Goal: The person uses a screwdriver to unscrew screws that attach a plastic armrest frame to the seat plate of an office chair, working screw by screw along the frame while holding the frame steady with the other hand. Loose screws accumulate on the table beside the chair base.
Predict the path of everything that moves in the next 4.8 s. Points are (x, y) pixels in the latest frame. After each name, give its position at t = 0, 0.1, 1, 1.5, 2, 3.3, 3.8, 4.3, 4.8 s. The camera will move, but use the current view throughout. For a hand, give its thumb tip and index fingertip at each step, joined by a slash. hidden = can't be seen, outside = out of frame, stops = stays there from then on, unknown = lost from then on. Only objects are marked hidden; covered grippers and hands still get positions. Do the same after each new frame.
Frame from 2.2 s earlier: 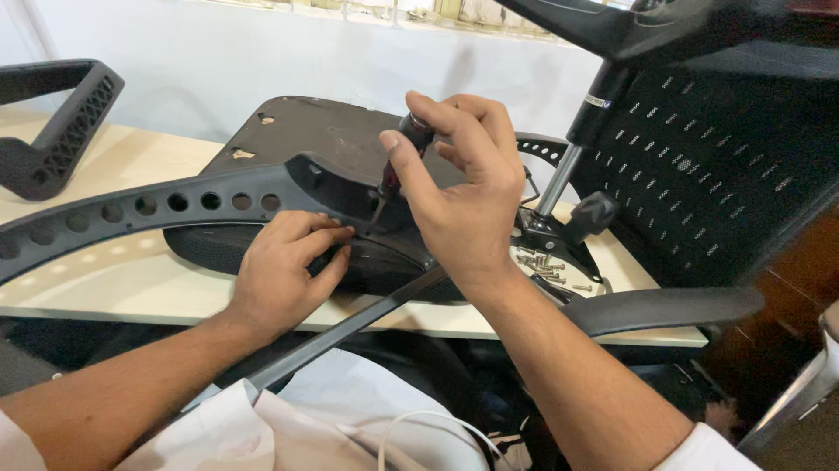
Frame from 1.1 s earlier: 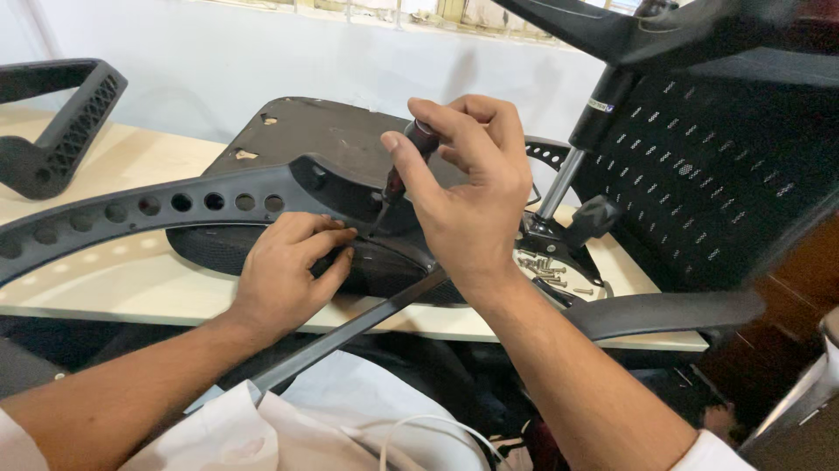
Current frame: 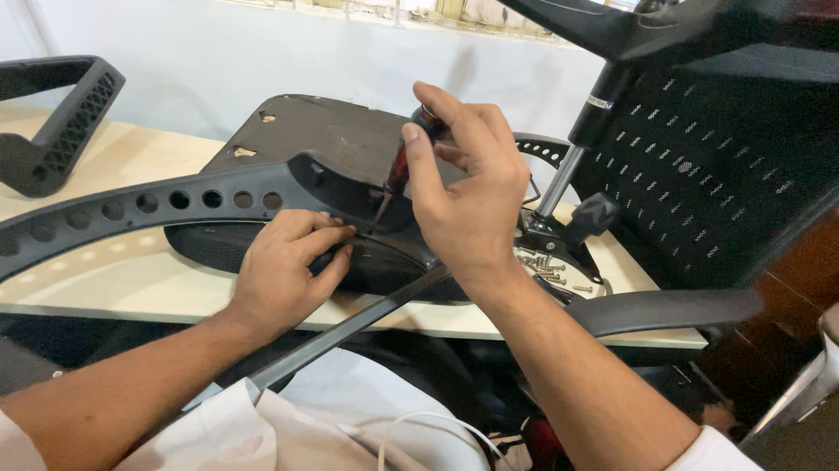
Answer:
right hand: (413, 124)/(415, 82) (422, 131)/(423, 83) (410, 130)/(414, 91) (408, 130)/(416, 84) (401, 129)/(413, 81) (408, 125)/(417, 88) (404, 134)/(414, 111) (397, 133)/(416, 111) (395, 135)/(409, 97)

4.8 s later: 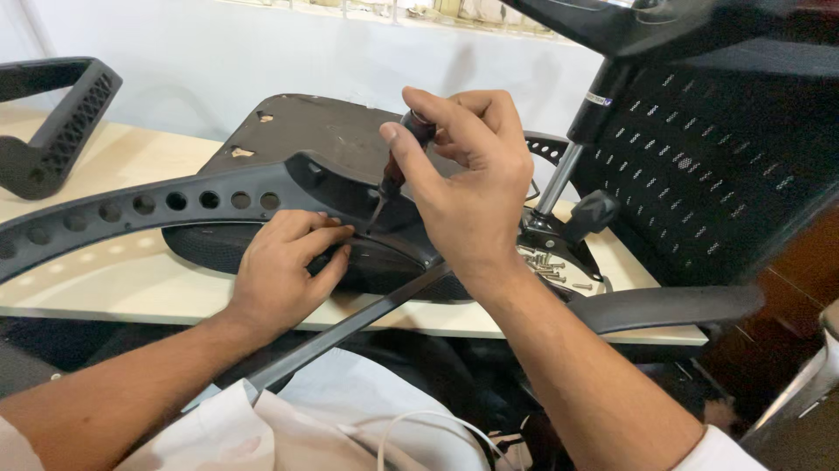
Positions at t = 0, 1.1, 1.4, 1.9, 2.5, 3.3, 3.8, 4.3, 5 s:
left hand: (343, 254)/(346, 232) (345, 254)/(348, 233) (345, 255)/(348, 233) (346, 254)/(349, 234) (346, 254)/(349, 234) (344, 254)/(349, 233) (344, 254)/(349, 233) (345, 254)/(348, 233) (356, 237)/(352, 247)
right hand: (393, 133)/(407, 94) (409, 129)/(416, 82) (398, 132)/(412, 88) (408, 131)/(417, 89) (412, 133)/(418, 94) (405, 129)/(416, 105) (403, 132)/(416, 95) (406, 129)/(420, 98) (419, 141)/(424, 93)

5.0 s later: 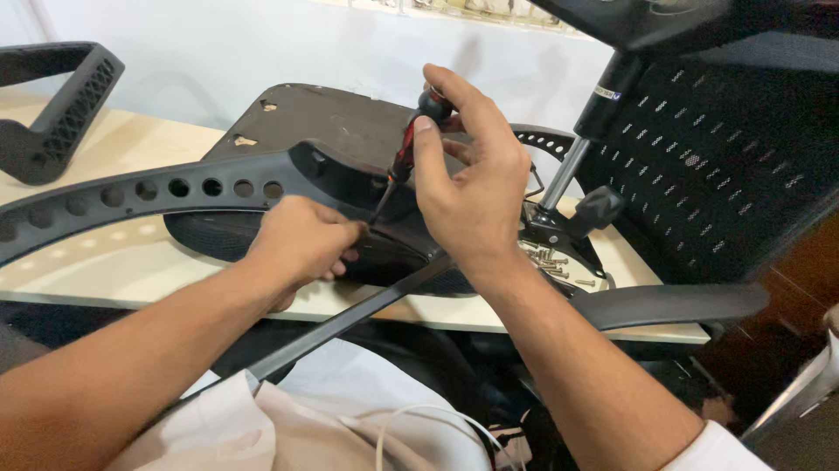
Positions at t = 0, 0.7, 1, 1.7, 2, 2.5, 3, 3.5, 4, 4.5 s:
red and black screwdriver: (405, 153) (398, 155) (400, 149) (396, 156) (398, 152) (396, 150) (399, 151) (396, 153) (391, 149) (381, 157)
left hand: (356, 227)/(351, 237) (344, 215)/(351, 222) (350, 224)/(346, 236) (351, 229)/(356, 212) (350, 231)/(355, 211) (346, 233)/(351, 213) (343, 221)/(353, 229) (352, 215)/(359, 216) (353, 218)/(361, 220) (357, 212)/(359, 223)
right hand: (421, 128)/(427, 78) (395, 117)/(411, 82) (412, 117)/(412, 68) (397, 118)/(407, 80) (410, 120)/(415, 78) (405, 112)/(406, 73) (412, 121)/(408, 63) (390, 113)/(402, 74) (395, 114)/(405, 62) (372, 126)/(384, 80)

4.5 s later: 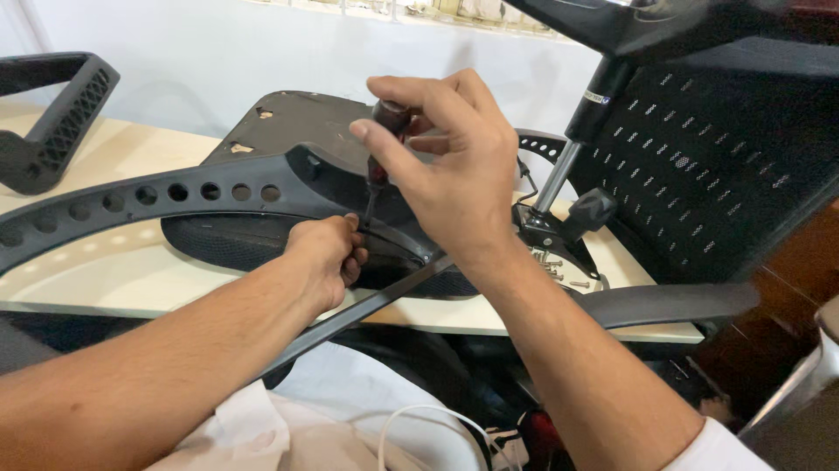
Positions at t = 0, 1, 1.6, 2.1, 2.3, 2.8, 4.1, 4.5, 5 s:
red and black screwdriver: (378, 164) (391, 151) (385, 157) (388, 161) (393, 155) (427, 141) (389, 192) (387, 196) (524, 174)
small screw: (364, 228) (366, 227) (366, 228) (364, 228) (364, 229) hidden (339, 201) hidden hidden
left hand: (354, 217)/(357, 229) (355, 221)/(360, 229) (357, 220)/(361, 232) (354, 221)/(360, 231) (354, 220)/(361, 233) (356, 223)/(357, 209) (329, 190)/(347, 214) (316, 175)/(356, 212) (361, 273)/(365, 283)
right hand: (369, 133)/(380, 88) (394, 116)/(401, 63) (383, 124)/(384, 80) (383, 128)/(390, 82) (387, 120)/(391, 72) (435, 101)/(452, 61) (337, 203)/(346, 197) (351, 204)/(359, 199) (506, 198)/(516, 193)

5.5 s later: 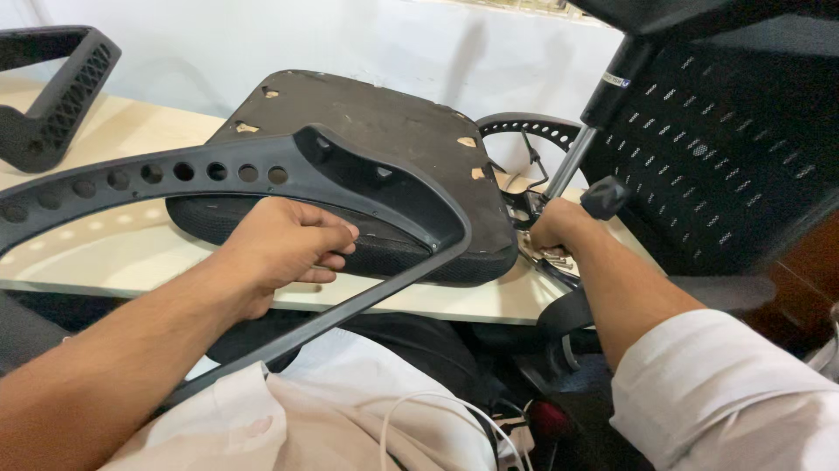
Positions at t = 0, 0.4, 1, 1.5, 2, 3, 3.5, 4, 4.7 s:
red and black screwdriver: (521, 151) (503, 149) (467, 145) (474, 174) (449, 162) (398, 129) (399, 142) (416, 160) (421, 163)
black plastic chair frame with round holes: (304, 167) (304, 167) (305, 166) (304, 167) (273, 163) (221, 160) (218, 163) (211, 148) (168, 83)
left hand: (351, 233)/(352, 244) (345, 233)/(344, 245) (400, 265)/(375, 310) (423, 286)/(406, 304) (404, 266)/(387, 288) (354, 229)/(323, 292) (292, 210)/(280, 242) (134, 144)/(139, 148) (73, 76)/(65, 77)
right hand: (538, 246)/(553, 243) (520, 215)/(537, 223) (486, 15)/(480, 53) (517, 59)/(504, 97) (480, 63)/(469, 90) (356, 131)/(383, 96) (377, 151)/(389, 135) (387, 148)/(408, 169) (403, 166)/(405, 158)

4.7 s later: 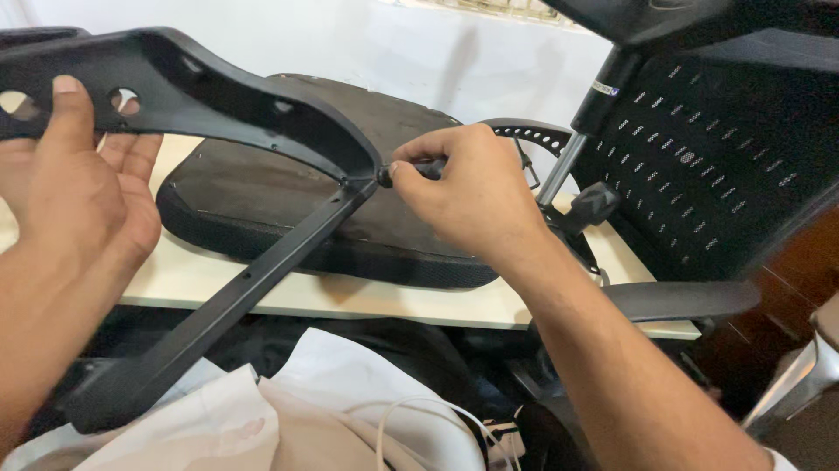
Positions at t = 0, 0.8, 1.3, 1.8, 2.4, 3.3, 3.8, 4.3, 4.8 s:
red and black screwdriver: (417, 170) (410, 180) (389, 199) (395, 189) (394, 190) (391, 183) (398, 183) (397, 169) (399, 159)
black plastic chair frame with round holes: (164, 89) (149, 98) (144, 106) stops
left hand: (67, 81)/(58, 82) (308, 153)/(304, 149) (299, 151)/(301, 165) (299, 147)/(303, 168) (295, 149)/(297, 170) (299, 151)/(305, 170) (300, 151)/(302, 161) stops
right hand: (399, 173)/(401, 165) (405, 183)/(404, 177) (402, 218)/(385, 186) (397, 195)/(401, 180) (403, 181)/(401, 189) (406, 178)/(408, 179) (408, 154)/(428, 193) (381, 152)/(403, 150) (381, 170)/(385, 145)

